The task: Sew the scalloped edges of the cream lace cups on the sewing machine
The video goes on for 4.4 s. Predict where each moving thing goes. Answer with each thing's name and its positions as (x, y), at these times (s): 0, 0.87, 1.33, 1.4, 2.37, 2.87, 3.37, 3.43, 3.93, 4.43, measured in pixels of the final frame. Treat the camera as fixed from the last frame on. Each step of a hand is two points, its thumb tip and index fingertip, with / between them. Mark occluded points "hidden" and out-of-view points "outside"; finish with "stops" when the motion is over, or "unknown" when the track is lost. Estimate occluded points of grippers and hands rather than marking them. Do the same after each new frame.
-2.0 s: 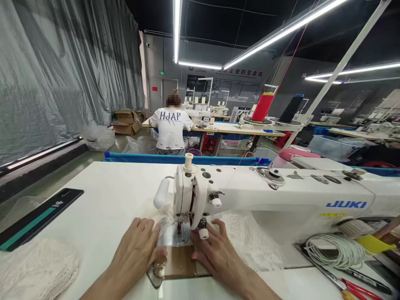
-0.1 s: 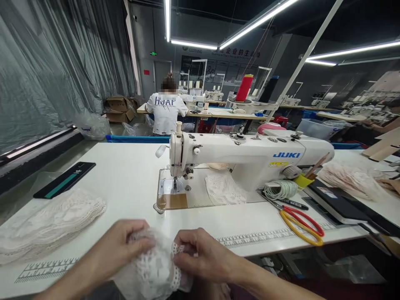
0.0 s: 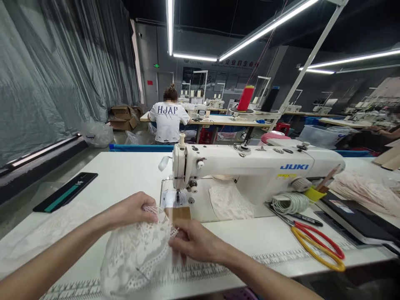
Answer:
cream lace cup: (138, 254) (160, 222) (148, 219) (148, 219) (150, 202) (152, 200) stops
left hand: (160, 223)/(148, 222) (171, 193)/(174, 198) (174, 208)/(180, 204) (174, 208)/(181, 205) unknown
right hand: (175, 241)/(176, 243) (182, 217)/(176, 214) (188, 210)/(183, 214) (188, 212)/(183, 215) (178, 216)/(180, 207) (180, 214)/(181, 207) (180, 216)/(181, 208) stops

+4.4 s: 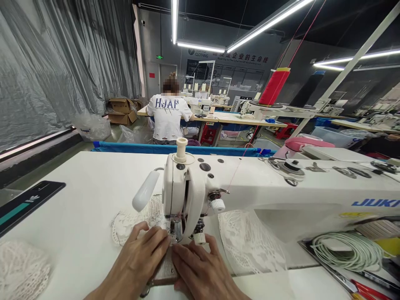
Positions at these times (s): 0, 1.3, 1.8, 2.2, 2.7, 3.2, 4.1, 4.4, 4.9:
cream lace cup: (138, 221) (267, 274) (233, 286) stops
cream lace cup: (251, 242) hidden outside hidden hidden hidden hidden hidden hidden
right hand: (168, 275)/(173, 255) (313, 283)/(307, 288) unknown

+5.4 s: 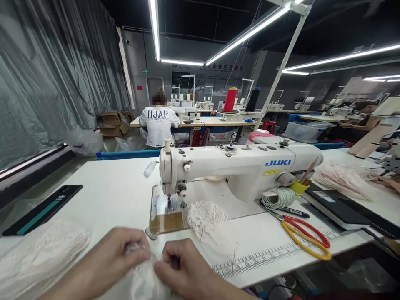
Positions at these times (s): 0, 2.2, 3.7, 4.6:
cream lace cup: (144, 278) (178, 234) (178, 220) (176, 223)
right hand: (160, 265)/(171, 272) (181, 218)/(182, 222) (185, 202)/(182, 205) (180, 209)/(177, 208)

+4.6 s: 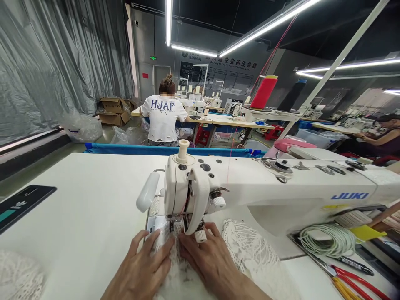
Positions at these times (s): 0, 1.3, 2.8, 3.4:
cream lace cup: (178, 267) (175, 267) (168, 250) (166, 224)
left hand: (168, 258)/(167, 259) (169, 280)/(169, 292) (176, 279)/(178, 271) (170, 246)/(177, 237)
right hand: (185, 243)/(181, 242) (184, 283)/(183, 293) outside/(179, 261) (176, 278)/(176, 234)

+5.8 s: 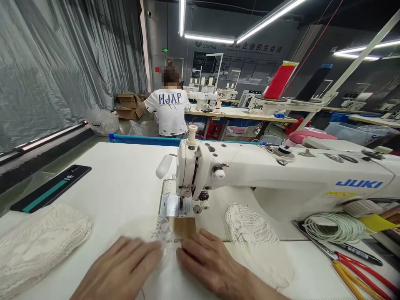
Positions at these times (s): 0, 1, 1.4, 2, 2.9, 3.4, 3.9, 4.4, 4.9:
cream lace cup: (153, 250) (153, 254) (153, 255) (154, 255) (152, 241) (156, 207) (154, 201) (154, 198) (155, 194)
right hand: (188, 253)/(182, 258) (188, 247)/(185, 253) (187, 246)/(184, 253) (186, 248)/(182, 255) (179, 253)/(182, 243) (176, 250)/(180, 221) (179, 247)/(181, 221) (181, 246)/(180, 221) (183, 243)/(183, 223)

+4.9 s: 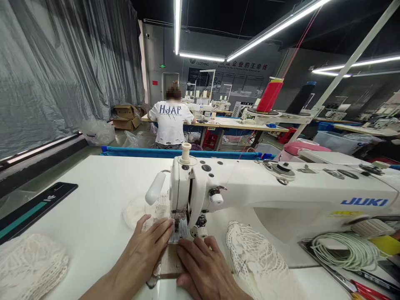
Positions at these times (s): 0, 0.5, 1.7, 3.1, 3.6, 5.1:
cream lace cup: (146, 217) (131, 248) hidden hidden hidden hidden
left hand: (164, 239)/(178, 229) (108, 268)/(115, 290) unknown
right hand: (177, 283)/(178, 252) outside/(149, 279) unknown

